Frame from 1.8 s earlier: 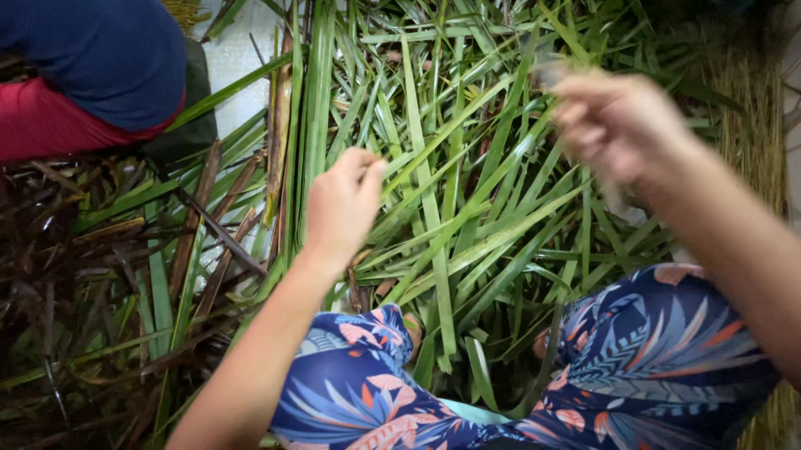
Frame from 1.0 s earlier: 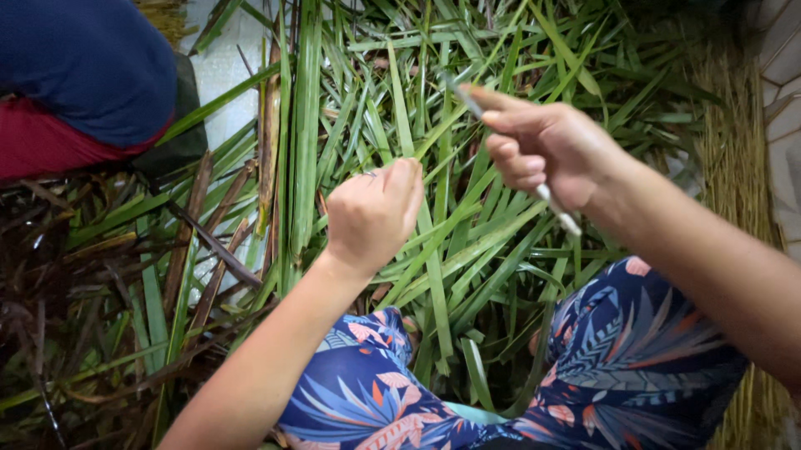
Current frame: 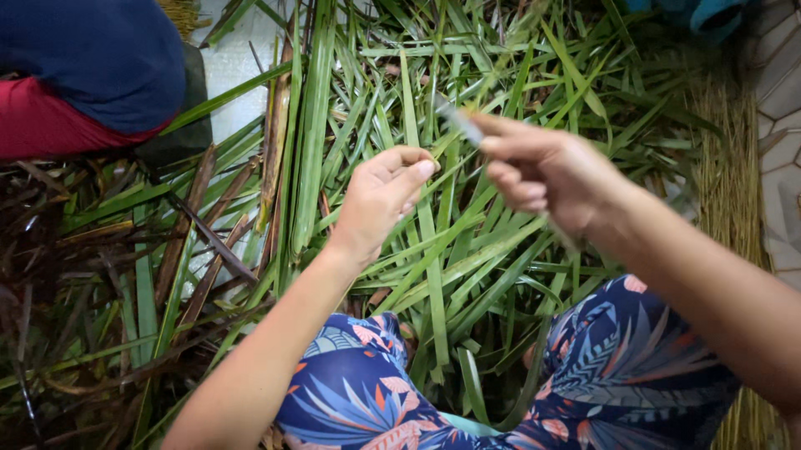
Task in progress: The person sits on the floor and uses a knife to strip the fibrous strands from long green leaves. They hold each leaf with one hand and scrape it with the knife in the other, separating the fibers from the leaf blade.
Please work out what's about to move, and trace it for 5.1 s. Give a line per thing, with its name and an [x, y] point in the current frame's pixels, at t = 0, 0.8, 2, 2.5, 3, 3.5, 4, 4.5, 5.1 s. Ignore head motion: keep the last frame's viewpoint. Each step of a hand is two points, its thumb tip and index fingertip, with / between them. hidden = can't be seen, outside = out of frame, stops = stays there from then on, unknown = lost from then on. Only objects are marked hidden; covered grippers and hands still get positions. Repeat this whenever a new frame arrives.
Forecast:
small knife with pale handle: [498, 162] [605, 112] [655, 76] [472, 179] [456, 179] [484, 166] [475, 172] [479, 169] [494, 131]
thin leaf midrib with green remnant: [444, 144] [443, 157] [478, 146] [349, 140] [353, 155] [436, 152] [439, 156] [437, 153] [384, 154]
left hand: [433, 176]/[440, 177] [402, 206]/[408, 198] [399, 236]/[393, 247] [382, 138]/[402, 142] [393, 138]/[418, 139] [429, 164]/[430, 151] [428, 175]/[435, 160] [426, 180]/[435, 169] [378, 188]/[387, 190]
right hand: [486, 155]/[461, 124] [603, 89]/[578, 53] [668, 21]/[664, 28] [458, 155]/[446, 156] [444, 163]/[437, 144] [470, 151]/[474, 154] [461, 164]/[454, 166] [460, 149]/[457, 153] [472, 122]/[455, 115]

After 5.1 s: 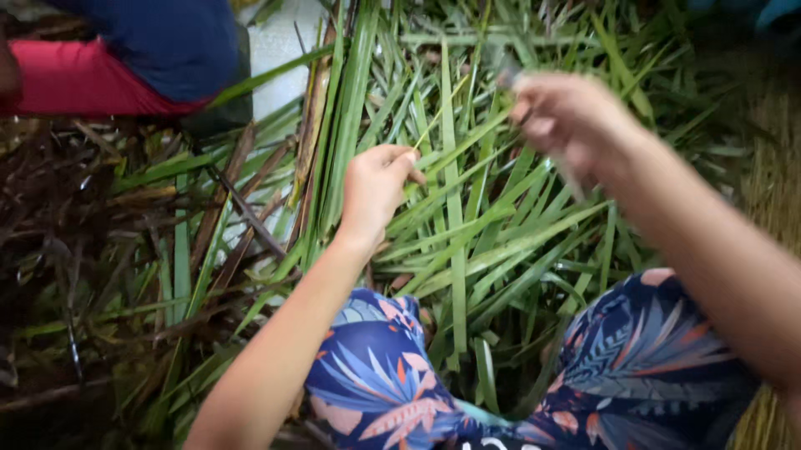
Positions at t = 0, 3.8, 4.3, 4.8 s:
small knife with pale handle: [536, 122] hidden [539, 191] [538, 183]
long green palm leaf: hidden [393, 52] [568, 75] [575, 51]
left hand: [414, 171]/[422, 174] [418, 159]/[420, 154] [510, 181]/[523, 177] [524, 174]/[533, 178]

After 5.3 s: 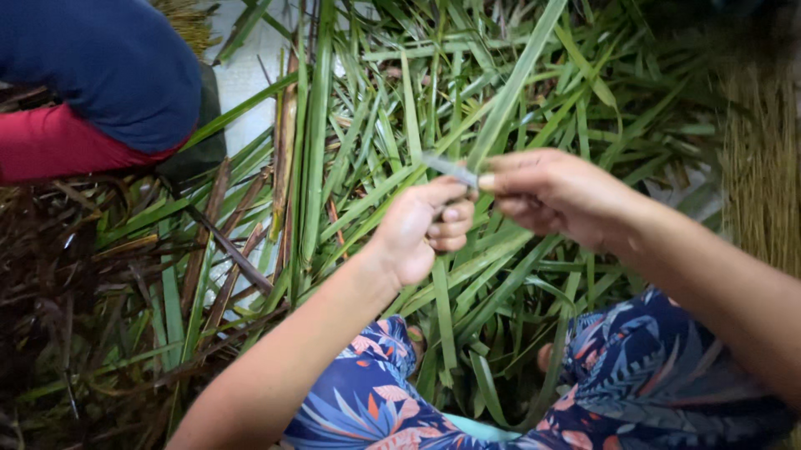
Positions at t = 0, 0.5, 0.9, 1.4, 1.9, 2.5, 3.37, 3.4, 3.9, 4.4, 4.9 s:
small knife with pale handle: [486, 185] [481, 204] [550, 127] [542, 141] [512, 155] [513, 150] [489, 187] [490, 185] [500, 181] [565, 148] [532, 150]
long green palm leaf: [516, 81] [491, 88] [505, 101] [500, 104] [492, 104] [498, 107] [496, 108] [498, 108] [495, 122] [483, 143] [498, 138]
left hand: [465, 193]/[471, 192] [438, 191]/[452, 192] [452, 199]/[445, 207] [436, 208]/[432, 231] [425, 216]/[414, 189] [420, 202]/[418, 225] [437, 190]/[433, 195] [437, 187]/[434, 196] [430, 197]/[434, 201] [404, 216]/[411, 226] [433, 221]/[426, 214]
right hand: [485, 190]/[466, 191] [478, 212]/[455, 175] [546, 124]/[531, 91] [536, 135]/[528, 103] [496, 143]/[492, 123] [500, 130]/[511, 125] [477, 169]/[487, 159] [476, 172]/[483, 162] [486, 164]/[496, 154] [564, 125]/[565, 113] [523, 139]/[512, 139]

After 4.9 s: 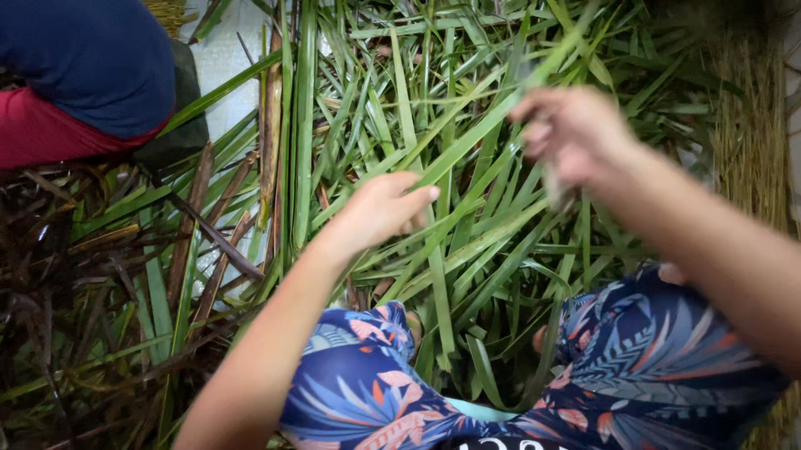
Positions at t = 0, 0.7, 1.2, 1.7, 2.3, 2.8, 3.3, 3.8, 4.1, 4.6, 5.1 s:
small knife with pale handle: [536, 125] [480, 164] [528, 102] [459, 179] [499, 122] [465, 183] [464, 190] [511, 131] [499, 151] [517, 123] [515, 121]
long green palm leaf: [501, 112] [508, 74] [502, 86] [487, 77] [472, 91] [460, 95] [463, 89] [478, 92] [485, 98] stops
left hand: [434, 201]/[425, 194] [426, 188]/[430, 159] [429, 181]/[431, 159] [425, 154]/[447, 139] [421, 159]/[430, 178] [419, 164]/[421, 185] [412, 169]/[409, 194] [423, 168]/[408, 215] [426, 182]/[433, 172] [420, 192]/[434, 192] [411, 204]/[421, 198]
right hand: [526, 114]/[515, 113] [465, 144]/[460, 142] [523, 77]/[507, 63] [446, 171]/[439, 142] [476, 113]/[487, 118] [458, 184]/[433, 151] [452, 191]/[430, 154] [497, 120]/[478, 92] [486, 146]/[484, 114] [505, 108]/[496, 84] [501, 112]/[497, 86]

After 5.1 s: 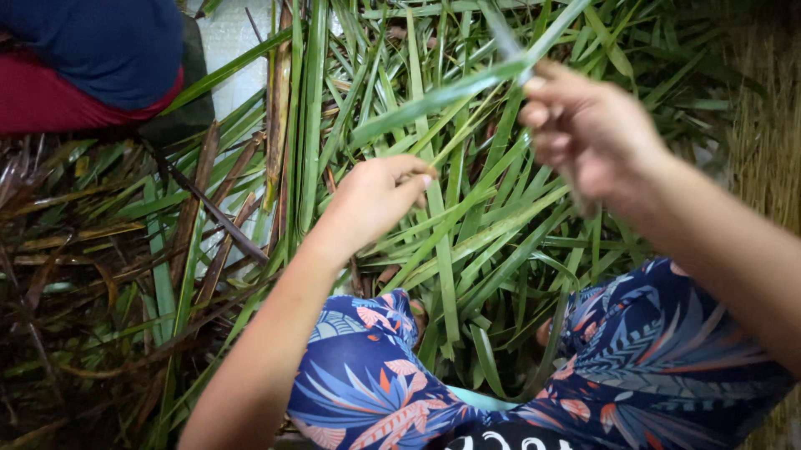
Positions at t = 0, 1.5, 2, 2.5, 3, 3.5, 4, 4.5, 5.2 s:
small knife with pale handle: [541, 106] [497, 163] [549, 109] [573, 88] [558, 97] [546, 115] [565, 119] [534, 126] [665, 54]
long green palm leaf: [507, 85] [498, 83] [502, 99] [500, 97] [500, 96] [506, 102] [465, 108] [482, 124] [491, 127]
left hand: [427, 189]/[437, 183] [449, 156]/[454, 159] [435, 163]/[444, 175] [431, 167]/[438, 161] [442, 163]/[452, 157] [449, 157]/[456, 157] [401, 164]/[409, 162] [423, 175]/[431, 190] [405, 191]/[410, 211]
right hand: [529, 95]/[523, 69] [486, 147]/[472, 120] [540, 88]/[534, 69] [568, 75]/[562, 49] [551, 82]/[538, 56] [540, 95]/[533, 68] [545, 96]/[531, 99] [529, 109]/[504, 85] [666, 18]/[680, 27]

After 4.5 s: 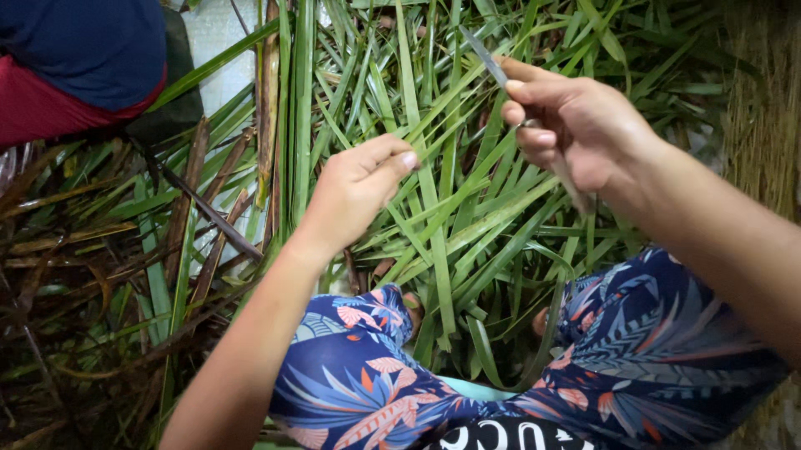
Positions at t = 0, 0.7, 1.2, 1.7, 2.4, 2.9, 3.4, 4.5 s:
small knife with pale handle: [523, 112] [654, 34] [509, 141] [664, 43] [499, 104] [486, 125] [515, 97] [575, 55]
long green palm leaf: [469, 112] [479, 115] [452, 132] [437, 120] [473, 88] [453, 119] [461, 119] [448, 126]
left hand: [411, 166]/[420, 181] [393, 182]/[399, 203] [421, 169]/[429, 178] [381, 151]/[391, 172] [448, 152]/[469, 161] [434, 148]/[445, 136] [437, 149]/[446, 136] [407, 170]/[422, 170]
right hand: [517, 95]/[491, 71] outside/[669, 6] [488, 125]/[467, 126] outside [489, 91]/[468, 77] [475, 114]/[451, 99] [507, 88]/[512, 92] [568, 44]/[556, 28]

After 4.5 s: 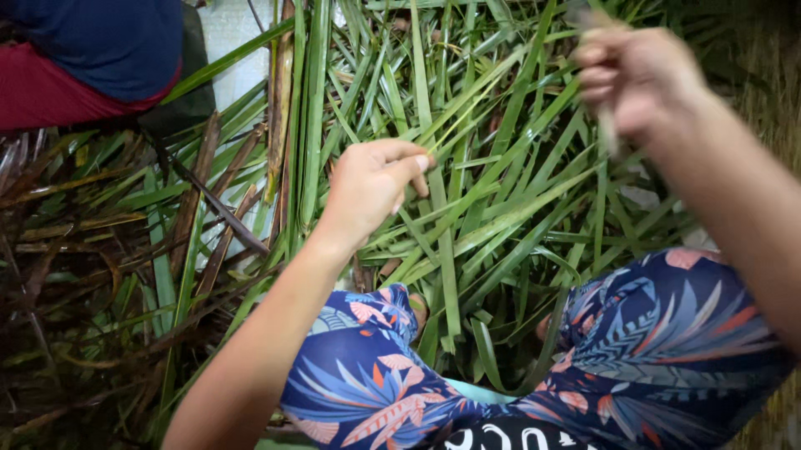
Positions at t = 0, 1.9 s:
left hand: [426, 168]/[440, 168] [303, 242]/[301, 236]

